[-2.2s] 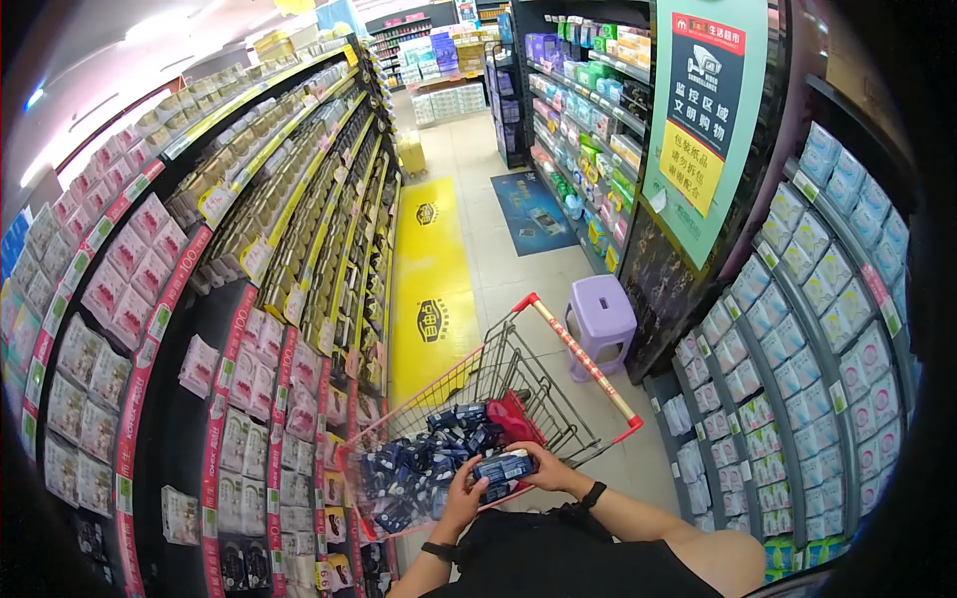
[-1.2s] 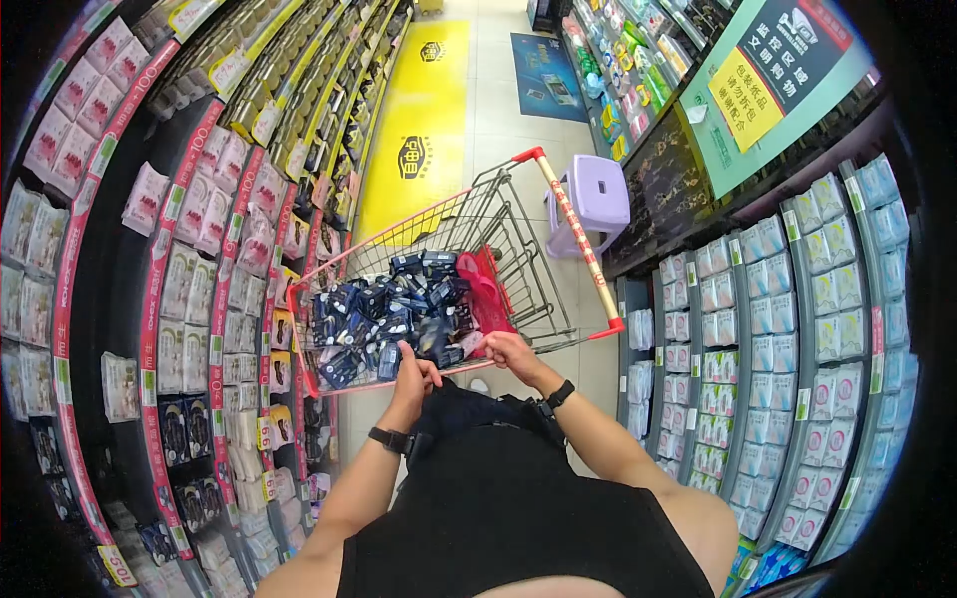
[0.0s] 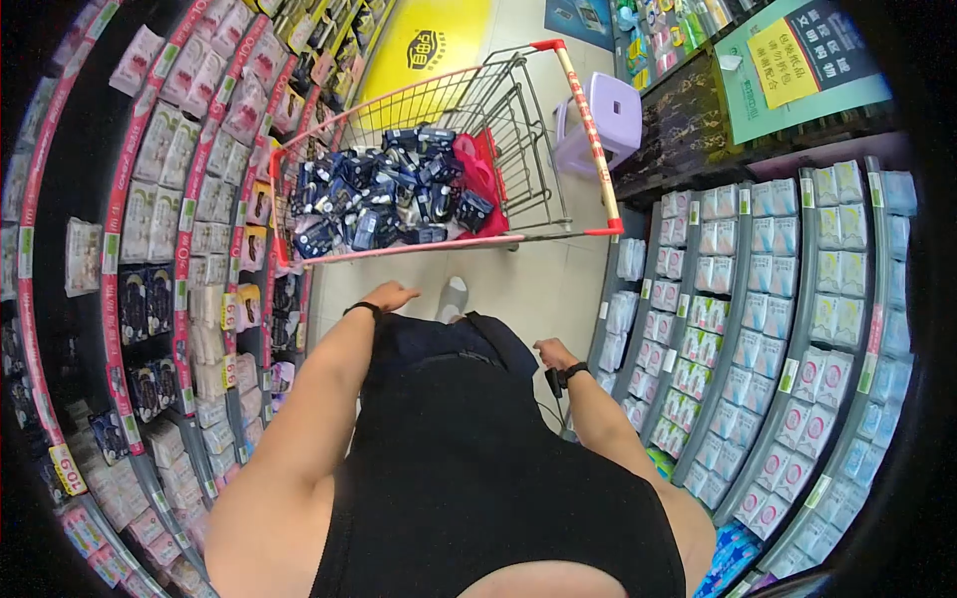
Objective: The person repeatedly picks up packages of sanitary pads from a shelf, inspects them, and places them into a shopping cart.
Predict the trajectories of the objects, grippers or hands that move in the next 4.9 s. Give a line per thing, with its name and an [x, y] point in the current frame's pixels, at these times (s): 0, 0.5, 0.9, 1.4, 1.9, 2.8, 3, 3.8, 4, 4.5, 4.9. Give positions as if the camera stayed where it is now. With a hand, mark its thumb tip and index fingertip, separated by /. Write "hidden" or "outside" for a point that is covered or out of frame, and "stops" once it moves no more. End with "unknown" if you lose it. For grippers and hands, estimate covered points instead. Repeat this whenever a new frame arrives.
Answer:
dark blue sanitary pad pack: hidden hidden hidden hidden hidden [42, 363] [216, 343] [262, 396] [259, 396] [299, 341] [360, 287]
left hand: [421, 293]/[406, 299] [357, 356]/[348, 355] [353, 476]/[347, 476] [373, 478]/[377, 478] [342, 466]/[351, 466] [290, 461]/[298, 461] [277, 436]/[282, 437] [269, 416]/[241, 401] [266, 416]/[237, 402] [295, 369]/[263, 339] [352, 329]/[310, 280]
right hand: [534, 346]/[532, 352] [462, 329]/[471, 321] [344, 198]/[360, 187] unknown

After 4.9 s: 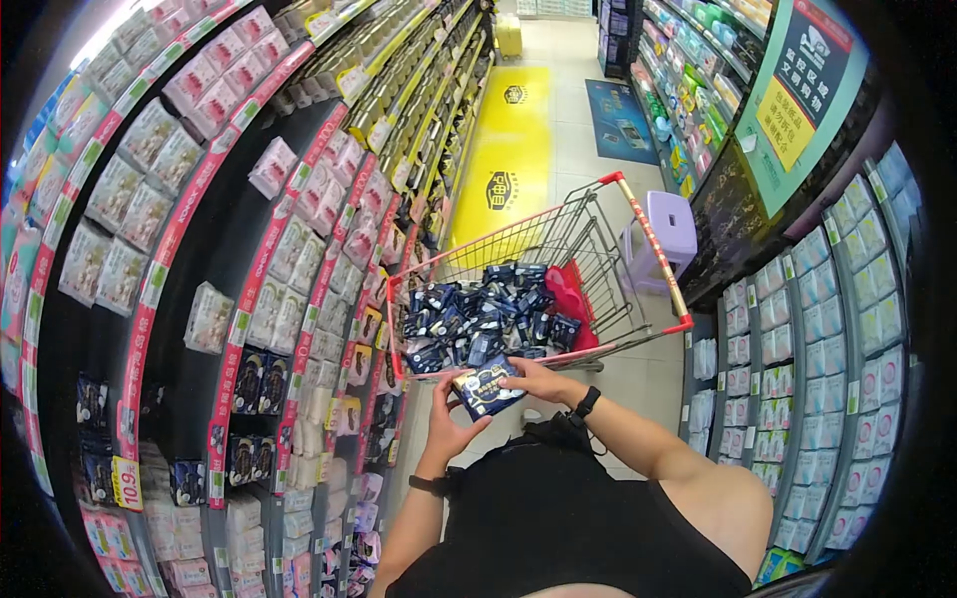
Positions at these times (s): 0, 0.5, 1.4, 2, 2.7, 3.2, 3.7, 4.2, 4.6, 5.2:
dark blue sanitary pad pack: [487, 387] [483, 357] [466, 305] [470, 308] [456, 309] [431, 300] [440, 298] [516, 288] [531, 305] [549, 328]
left hand: [487, 415]/[451, 376] [484, 385]/[466, 362] [453, 313]/[443, 279] [462, 325]/[455, 294] [444, 319]/[440, 289] [417, 311]/[410, 284] [413, 296]/[429, 293] [503, 310]/[495, 278] [523, 315]/[504, 299] [511, 313]/[529, 326]
right hand: [498, 382]/[493, 368] [510, 349]/[500, 337] [480, 318]/[488, 287] [494, 310]/[498, 294] [473, 311]/[487, 289] [445, 304]/[458, 278] [451, 304]/[451, 265] [530, 302]/[523, 274] [557, 305]/[550, 283] [558, 309]/[557, 335]

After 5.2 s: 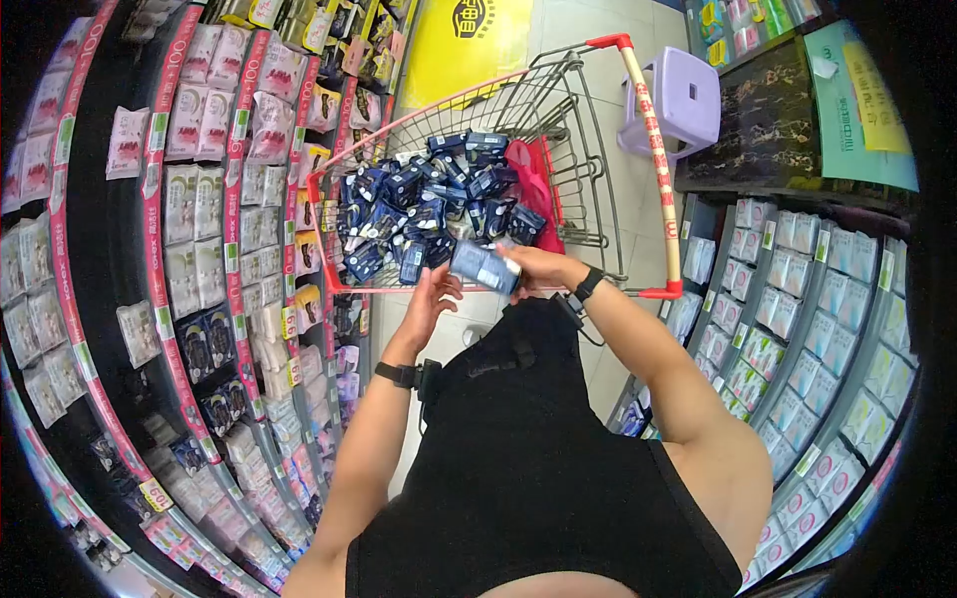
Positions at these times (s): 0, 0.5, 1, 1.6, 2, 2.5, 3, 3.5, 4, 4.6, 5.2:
dark blue sanitary pad pack: [486, 268] [438, 281] hidden hidden hidden hidden hidden hidden hidden hidden hidden
dark blue sanitary pad pack: [105, 453] [105, 453] [105, 453] [105, 453] [105, 453] [103, 455] [191, 449] [353, 454] [325, 432] [348, 391] [428, 295]
left hand: [424, 267]/[457, 270] [396, 338]/[421, 353] [334, 461]/[350, 463] [346, 508]/[354, 499] [372, 513]/[377, 507] [375, 500]/[380, 494] [344, 483]/[337, 477] [354, 474]/[332, 465] [316, 438]/[313, 422] [317, 387]/[336, 368] [401, 313]/[381, 287]
right hand: [499, 244]/[496, 278] [450, 270]/[444, 276] [283, 395]/[287, 396] [121, 498]/[120, 492] [103, 467]/[91, 464] [103, 451]/[85, 449] [185, 451]/[179, 438] [341, 436]/[352, 432] [313, 436]/[306, 419] [351, 385]/[318, 370] [458, 280]/[445, 253]

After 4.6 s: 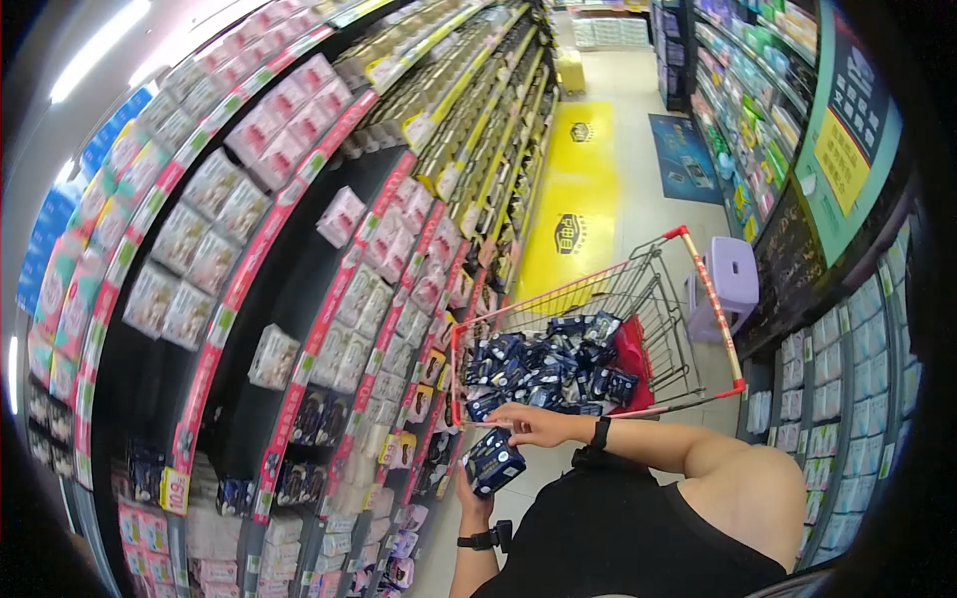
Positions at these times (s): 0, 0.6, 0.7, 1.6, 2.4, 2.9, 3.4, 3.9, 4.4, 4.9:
dark blue sanitary pad pack: [492, 462] [574, 389] [588, 380] [578, 369] [579, 371] hidden hidden hidden hidden hidden
left hand: [456, 462]/[477, 450] [552, 402]/[538, 383] [563, 397]/[547, 371] [560, 384]/[560, 384] [552, 401]/[562, 415] [502, 452]/[512, 459] [432, 538]/[440, 538] [415, 592]/[420, 592] [395, 597]/[399, 597] [374, 590]/[378, 592]
right hand: [510, 441]/[488, 422] [601, 370]/[590, 358] [613, 362]/[601, 340] [604, 357]/[598, 363] [606, 386]/[606, 400] [539, 455]/[537, 460] [436, 498]/[436, 495] [181, 495]/[184, 491] [134, 426]/[121, 426] [134, 430]/[131, 425]

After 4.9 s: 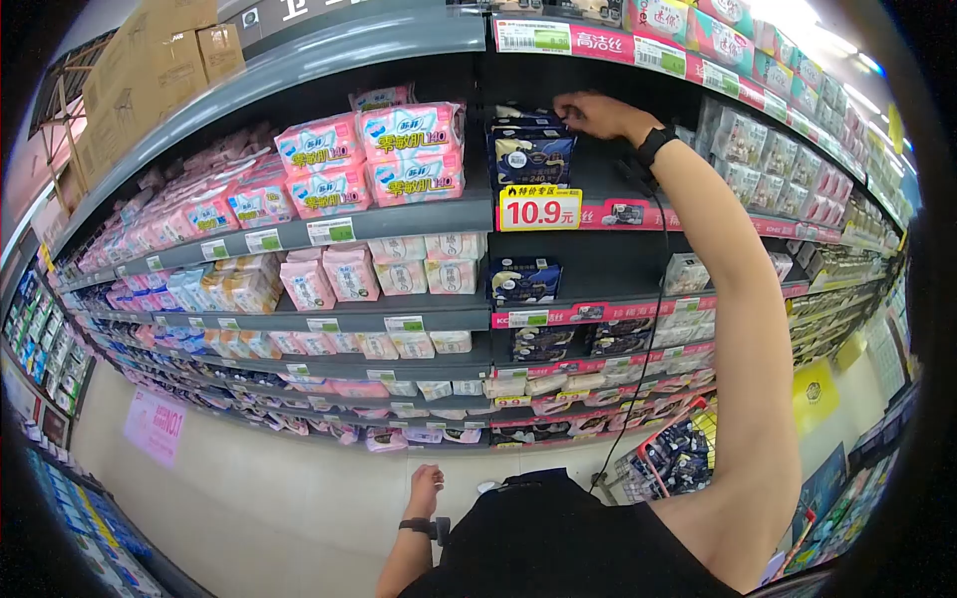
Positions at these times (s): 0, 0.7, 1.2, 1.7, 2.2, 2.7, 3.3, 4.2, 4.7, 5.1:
dark blue sanitary pad pack: [532, 117] [677, 175] [691, 387] [692, 489] [720, 520] [732, 505] stops
left hand: [436, 466]/[436, 471] [464, 513]/[464, 513] [530, 519]/[526, 519] [652, 530]/[647, 488] [732, 534]/[720, 495] [733, 505]/[726, 484] [732, 505]/[720, 484] [731, 491]/[720, 490] [722, 492]/[718, 489] [727, 498]/[721, 490]
right hand: [567, 123]/[565, 116] [692, 144]/[693, 143] [715, 365]/[709, 366] [716, 478]/[711, 478] [733, 511]/[725, 518] [749, 511]/[745, 496] [753, 507]/[737, 494] [745, 503]/[733, 496] [752, 501]/[737, 493] [755, 501]/[739, 494]

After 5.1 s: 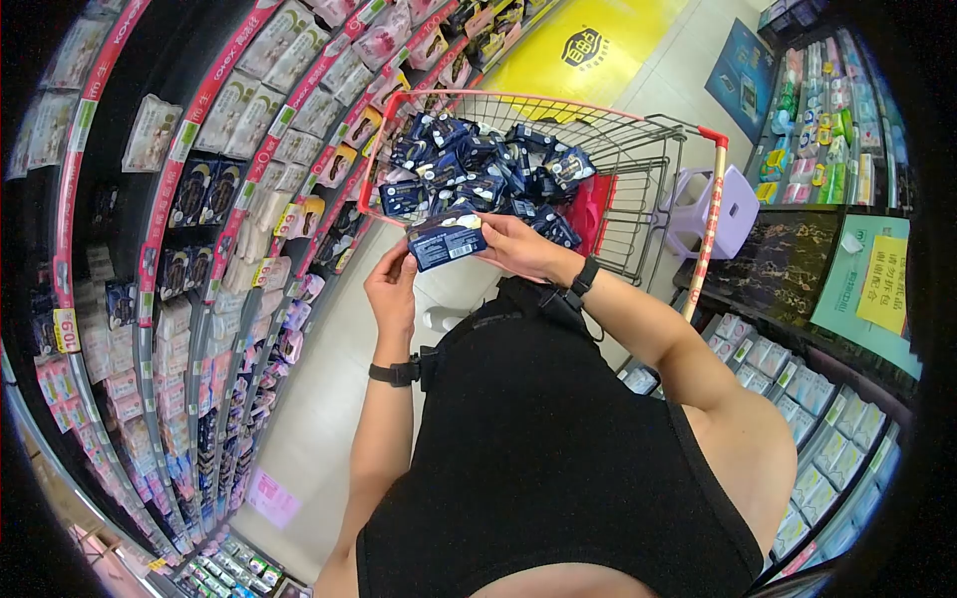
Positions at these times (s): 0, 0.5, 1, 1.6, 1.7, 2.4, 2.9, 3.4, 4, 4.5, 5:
dark blue sanitary pad pack: [447, 239] [449, 240] [451, 243] [448, 249] [448, 251] [445, 261] [445, 265] [453, 251] [486, 229] [529, 220] [524, 194]
left hand: [413, 254]/[406, 240] [416, 255]/[412, 243] [416, 258]/[416, 249] [413, 259]/[412, 255] [413, 260]/[411, 256] [408, 270]/[399, 262] [412, 272]/[401, 264] [420, 263]/[425, 257] [436, 229]/[449, 225] [470, 215]/[488, 211] [427, 211]/[453, 203]
right hand: [482, 221]/[456, 218] [482, 225]/[463, 220] [480, 225]/[466, 232] [475, 238]/[468, 235] [475, 243]/[469, 239] [469, 253]/[465, 240] [468, 260]/[467, 250] [480, 244]/[477, 259] [524, 224]/[513, 217] [558, 228]/[553, 195] [552, 215]/[538, 209]

